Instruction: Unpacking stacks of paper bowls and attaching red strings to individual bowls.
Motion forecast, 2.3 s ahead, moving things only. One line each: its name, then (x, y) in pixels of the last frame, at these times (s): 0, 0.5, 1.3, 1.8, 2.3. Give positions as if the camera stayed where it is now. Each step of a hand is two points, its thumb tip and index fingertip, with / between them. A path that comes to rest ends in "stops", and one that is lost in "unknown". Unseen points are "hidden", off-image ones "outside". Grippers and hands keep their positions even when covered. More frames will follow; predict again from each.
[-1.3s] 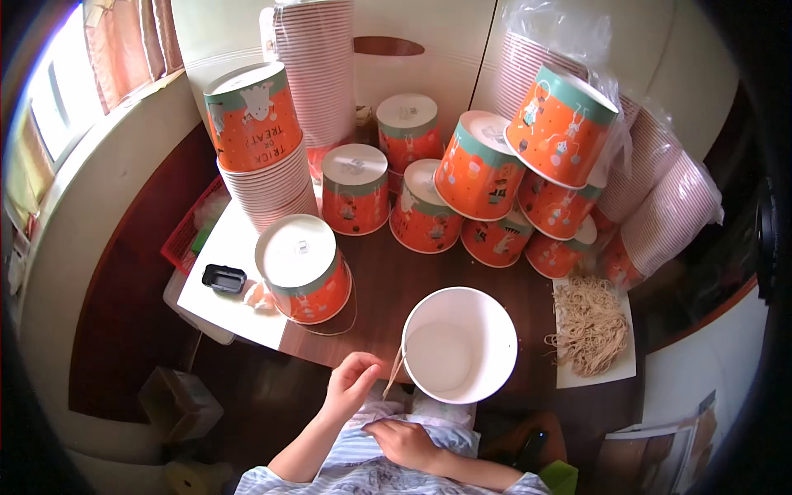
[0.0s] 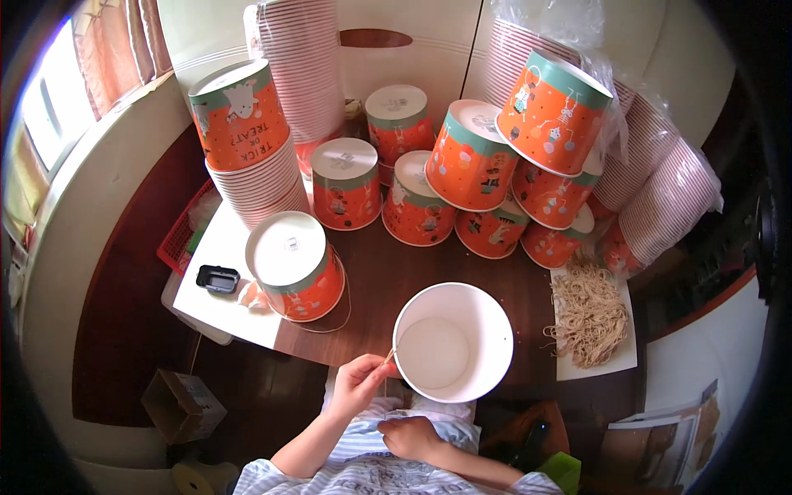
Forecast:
orange paper bowl with white inside: (453, 342) (467, 325) (470, 302) stops
tan twine string: (387, 366) (405, 370) (433, 376) stops
left hand: (387, 367)/(393, 366) (425, 370)/(432, 368) (440, 348)/(446, 351) (445, 354)/(450, 356) (447, 348)/(450, 349)
right hand: (385, 434)/(387, 432) (425, 428)/(428, 430) (421, 425)/(423, 426) stops

